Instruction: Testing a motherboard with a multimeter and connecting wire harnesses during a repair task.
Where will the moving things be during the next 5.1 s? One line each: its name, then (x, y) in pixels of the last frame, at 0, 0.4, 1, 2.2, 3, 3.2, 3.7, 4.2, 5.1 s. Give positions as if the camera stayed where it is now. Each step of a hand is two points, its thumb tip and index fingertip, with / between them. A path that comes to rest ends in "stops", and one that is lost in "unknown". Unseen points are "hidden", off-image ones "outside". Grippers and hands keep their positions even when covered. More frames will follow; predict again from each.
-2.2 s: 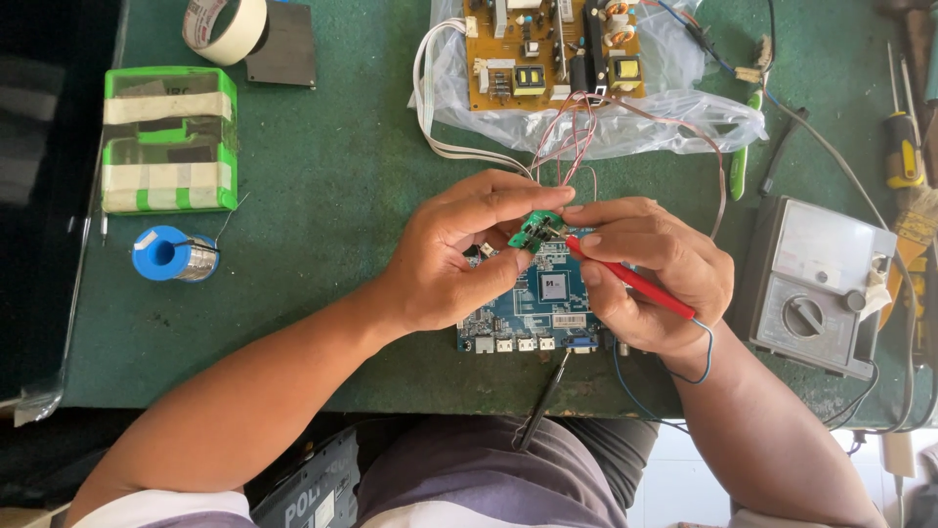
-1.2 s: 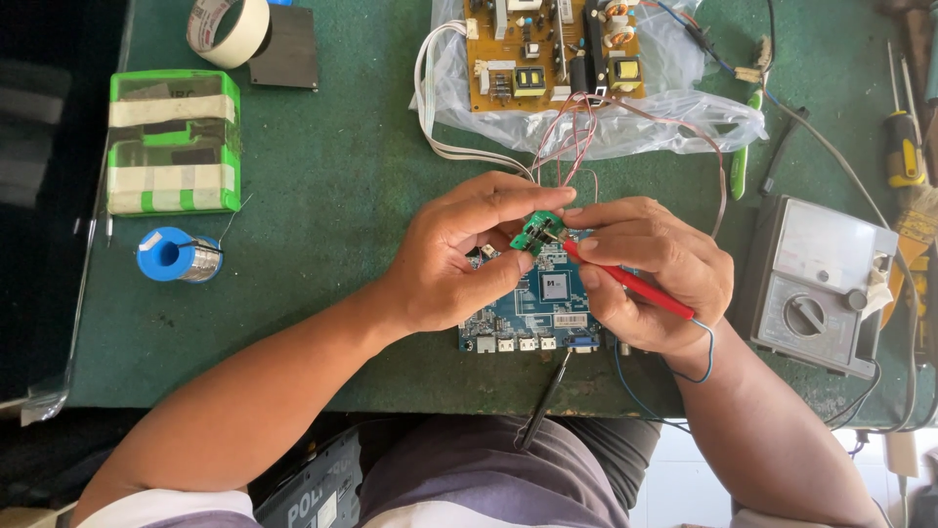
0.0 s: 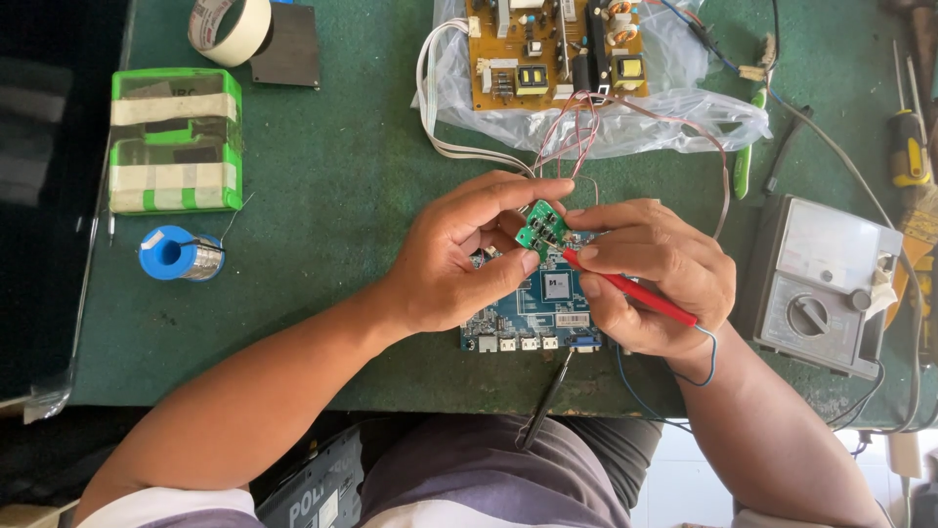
small green button circuit board: (542, 229) (543, 229) (543, 230) (541, 229) (541, 221) (541, 221) (536, 219) (530, 212) (533, 220)
red multimeter probe: (629, 286) (628, 284) (627, 286) (630, 287) (623, 287) (625, 287) (633, 288) (626, 274) (618, 242)
left hand: (535, 254)/(562, 189) (536, 253)/(563, 189) (538, 253)/(563, 191) (533, 253)/(562, 187) (532, 249)/(559, 184) (532, 250)/(560, 185) (525, 235)/(560, 180) (518, 228)/(549, 169) (511, 222)/(544, 187)
right hand: (586, 270)/(590, 263) (585, 265)/(593, 258) (584, 267)/(590, 260) (586, 268)/(591, 261) (583, 267)/(583, 261) (583, 266)/(585, 262) (594, 269)/(597, 263) (594, 265)/(587, 247) (555, 256)/(585, 202)

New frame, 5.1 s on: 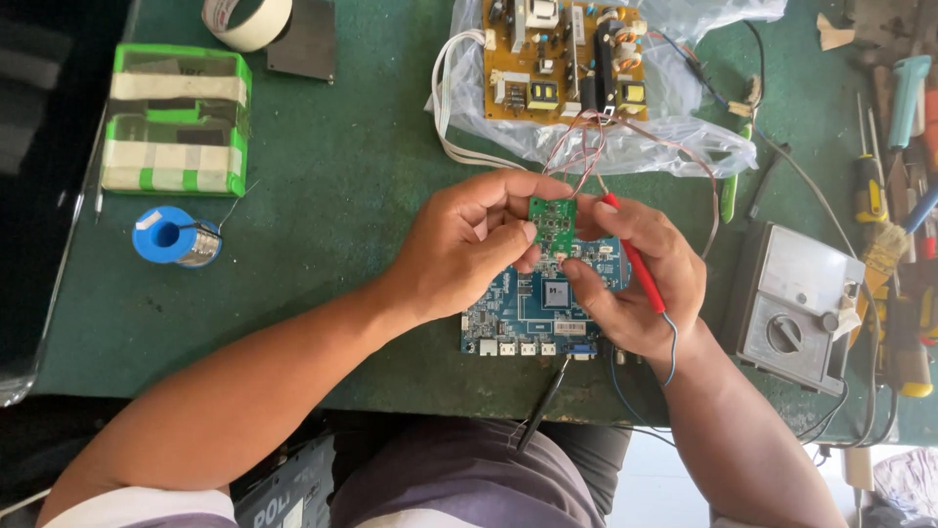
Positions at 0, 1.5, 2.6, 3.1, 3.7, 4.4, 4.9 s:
red multimeter probe: (633, 252) (634, 264) (640, 261) (641, 262) (642, 264) (637, 275) (639, 274)
left hand: (532, 226)/(565, 195) (541, 241)/(568, 202) (558, 251)/(574, 190) (554, 250)/(574, 194) (545, 238)/(576, 192) (538, 232)/(567, 209) (539, 232)/(569, 202)
right hand: (569, 262)/(605, 212) (563, 270)/(601, 229) (581, 258)/(613, 224) (579, 254)/(612, 227) (578, 256)/(613, 229) (573, 260)/(602, 243) (573, 260)/(606, 239)

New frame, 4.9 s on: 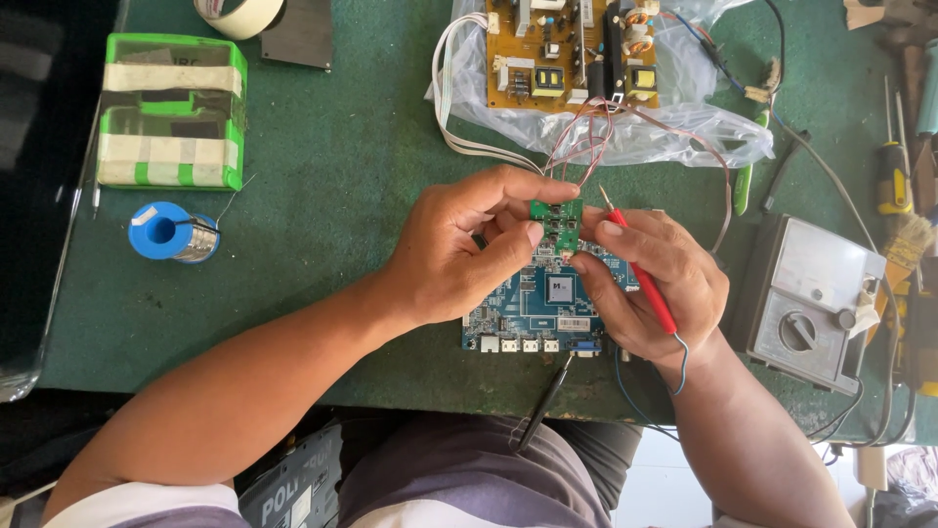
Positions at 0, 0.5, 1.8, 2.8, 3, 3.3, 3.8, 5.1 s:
red multimeter probe: (642, 271) (644, 270) (671, 232) (675, 236) (676, 240) (666, 257) (662, 264) (654, 242)
left hand: (538, 228)/(569, 197) (538, 228)/(569, 188) (556, 248)/(567, 187) (554, 246)/(560, 210) (553, 239)/(558, 214) (552, 239)/(559, 222) (551, 238)/(558, 221) (532, 224)/(560, 189)
right hand: (574, 256)/(607, 235) (586, 250)/(608, 232) (601, 242)/(633, 199) (607, 231)/(636, 206) (603, 233)/(637, 207) (594, 242)/(628, 230) (592, 248)/(624, 236) (572, 246)/(622, 200)

